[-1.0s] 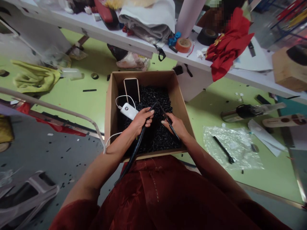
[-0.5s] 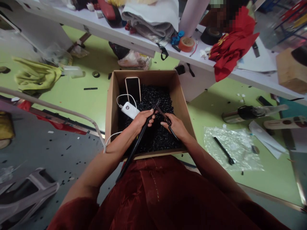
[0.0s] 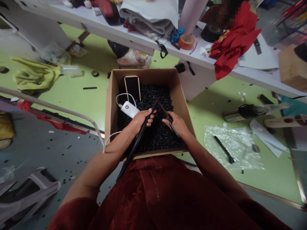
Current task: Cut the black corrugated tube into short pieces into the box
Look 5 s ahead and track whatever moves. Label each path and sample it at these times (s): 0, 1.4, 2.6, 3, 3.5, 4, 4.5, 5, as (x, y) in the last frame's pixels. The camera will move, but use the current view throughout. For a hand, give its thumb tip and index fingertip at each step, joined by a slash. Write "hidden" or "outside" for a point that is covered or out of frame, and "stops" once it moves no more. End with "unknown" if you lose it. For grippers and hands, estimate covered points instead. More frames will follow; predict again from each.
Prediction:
black corrugated tube: (139, 139) (139, 139) (141, 139) (142, 139) (142, 140) (145, 144) (146, 146) (144, 144)
large black-handled scissors: (168, 118) (167, 119) (166, 118) (168, 114) (168, 115) (172, 122) (171, 128) (169, 130)
left hand: (152, 109)/(156, 112) (148, 108)/(151, 111) (150, 111)/(150, 111) (151, 111)/(152, 112) (152, 112)/(152, 113) (156, 122)/(155, 122) (157, 125)/(155, 127) (154, 125)/(153, 128)
right hand: (164, 120)/(165, 114) (162, 123)/(163, 116) (165, 122)/(165, 118) (164, 119)/(165, 118) (165, 119)/(168, 115) (170, 126)/(171, 121) (171, 133)/(172, 129) (168, 135)/(169, 131)

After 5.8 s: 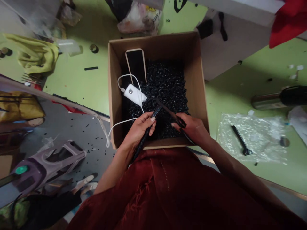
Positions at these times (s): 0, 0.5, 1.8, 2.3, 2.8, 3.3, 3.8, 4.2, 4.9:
black corrugated tube: (144, 136) (143, 136) (147, 134) (147, 134) (158, 112) (160, 114) (160, 113) (157, 114) (156, 116)
large black-handled scissors: (176, 118) (178, 123) (176, 125) (176, 124) (176, 123) (179, 125) (178, 124) (177, 123) (180, 121)
left hand: (158, 118)/(158, 116) (155, 115)/(156, 113) (162, 116)/(161, 119) (160, 116)/(161, 113) (157, 118)/(156, 109) (159, 119)/(157, 110) (158, 119)/(157, 110) (158, 117)/(160, 112) (160, 117)/(161, 116)
right hand: (175, 124)/(175, 118) (173, 130)/(172, 120) (175, 130)/(171, 127) (172, 130)/(170, 125) (172, 129)/(170, 126) (177, 130)/(175, 129) (177, 129)/(175, 129) (178, 129)/(174, 128) (179, 126)/(177, 125)

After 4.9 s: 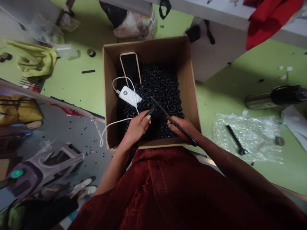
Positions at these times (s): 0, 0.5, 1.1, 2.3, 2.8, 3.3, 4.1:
black corrugated tube: (148, 116) (141, 133) (139, 134) (139, 131) stops
large black-handled scissors: (172, 121) (172, 120) (171, 109) (169, 114) (172, 111) (171, 111) (174, 116)
left hand: (151, 116)/(153, 116) (151, 114)/(153, 114) (150, 115)/(154, 109) (148, 114)/(149, 113) (150, 114)/(151, 112) (148, 115)/(150, 110) (150, 110)/(152, 114)
right hand: (171, 125)/(169, 125) (168, 127)/(166, 123) (164, 120)/(165, 113) (165, 121)/(164, 113) (168, 117)/(168, 111) (169, 119)/(168, 113) (169, 119)/(170, 122)

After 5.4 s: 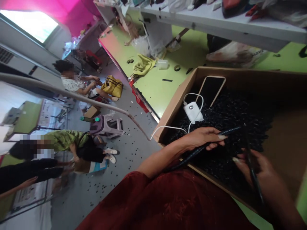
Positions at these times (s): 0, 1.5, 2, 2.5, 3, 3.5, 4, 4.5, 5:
large black-handled scissors: (250, 160) (242, 155) (242, 154) (245, 157) (243, 158) (243, 155) (237, 156) (252, 153) (254, 153)
left hand: (232, 139)/(224, 141) (227, 130)/(227, 129) (228, 132)/(229, 130) (231, 137)/(231, 136) (228, 137)/(229, 135) (228, 134)/(227, 133) (225, 134)/(226, 129) (229, 139)/(232, 135) (228, 136)/(223, 133)
right hand: (234, 160)/(241, 153) (231, 159)/(235, 148) (234, 158)/(233, 151) (234, 158)/(234, 153) (239, 161)/(235, 157) (239, 158)/(236, 156) (235, 159)/(232, 156) (242, 156)/(241, 153) (243, 157)/(242, 153)

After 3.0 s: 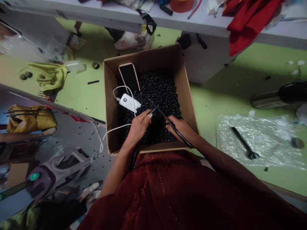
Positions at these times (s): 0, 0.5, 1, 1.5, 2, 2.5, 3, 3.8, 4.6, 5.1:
large black-handled scissors: (169, 122) (169, 120) (166, 123) (171, 116) (171, 115) (167, 122) (170, 116) (169, 121) stops
left hand: (152, 115)/(154, 112) (150, 113)/(152, 111) (147, 115)/(148, 110) (149, 119)/(152, 113) (149, 116)/(147, 114) (148, 114)/(150, 116) (145, 113)/(150, 113) (150, 115)/(150, 112) (150, 116)/(151, 114) (150, 118)/(149, 117)
right hand: (169, 126)/(166, 124) (168, 124)/(167, 123) (165, 126)/(165, 125) (168, 122)/(167, 120) (168, 122)/(167, 119) (165, 125)/(164, 122) (166, 123)/(166, 118) (164, 127)/(163, 118) (168, 126)/(167, 125) (170, 126)/(168, 125)

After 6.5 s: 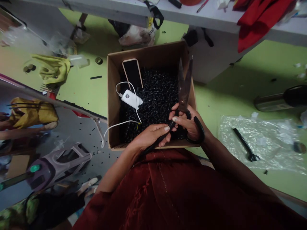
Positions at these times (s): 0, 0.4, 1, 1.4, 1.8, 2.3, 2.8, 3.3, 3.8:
black corrugated tube: (157, 141) (167, 127) (140, 137) (140, 137) (142, 136) (141, 129) (147, 119) (152, 119) (152, 118)
large black-handled scissors: (184, 99) (181, 101) (170, 122) (174, 117) (170, 124) (171, 120) (171, 123) stops
left hand: (171, 127)/(173, 135) (169, 131)/(170, 136) (150, 118)/(152, 120) (152, 120)/(152, 116) (151, 121)/(151, 123) (149, 120)/(150, 115) (150, 122)/(151, 114) (152, 124)/(153, 115) (152, 124)/(154, 115)
right hand: (172, 118)/(173, 109) (171, 112)/(171, 107) (168, 126)/(165, 120) (170, 122)/(169, 117) (169, 127)/(166, 123) (167, 126)/(167, 116) (165, 130)/(165, 120) (165, 132)/(165, 122) (172, 127)/(168, 125)

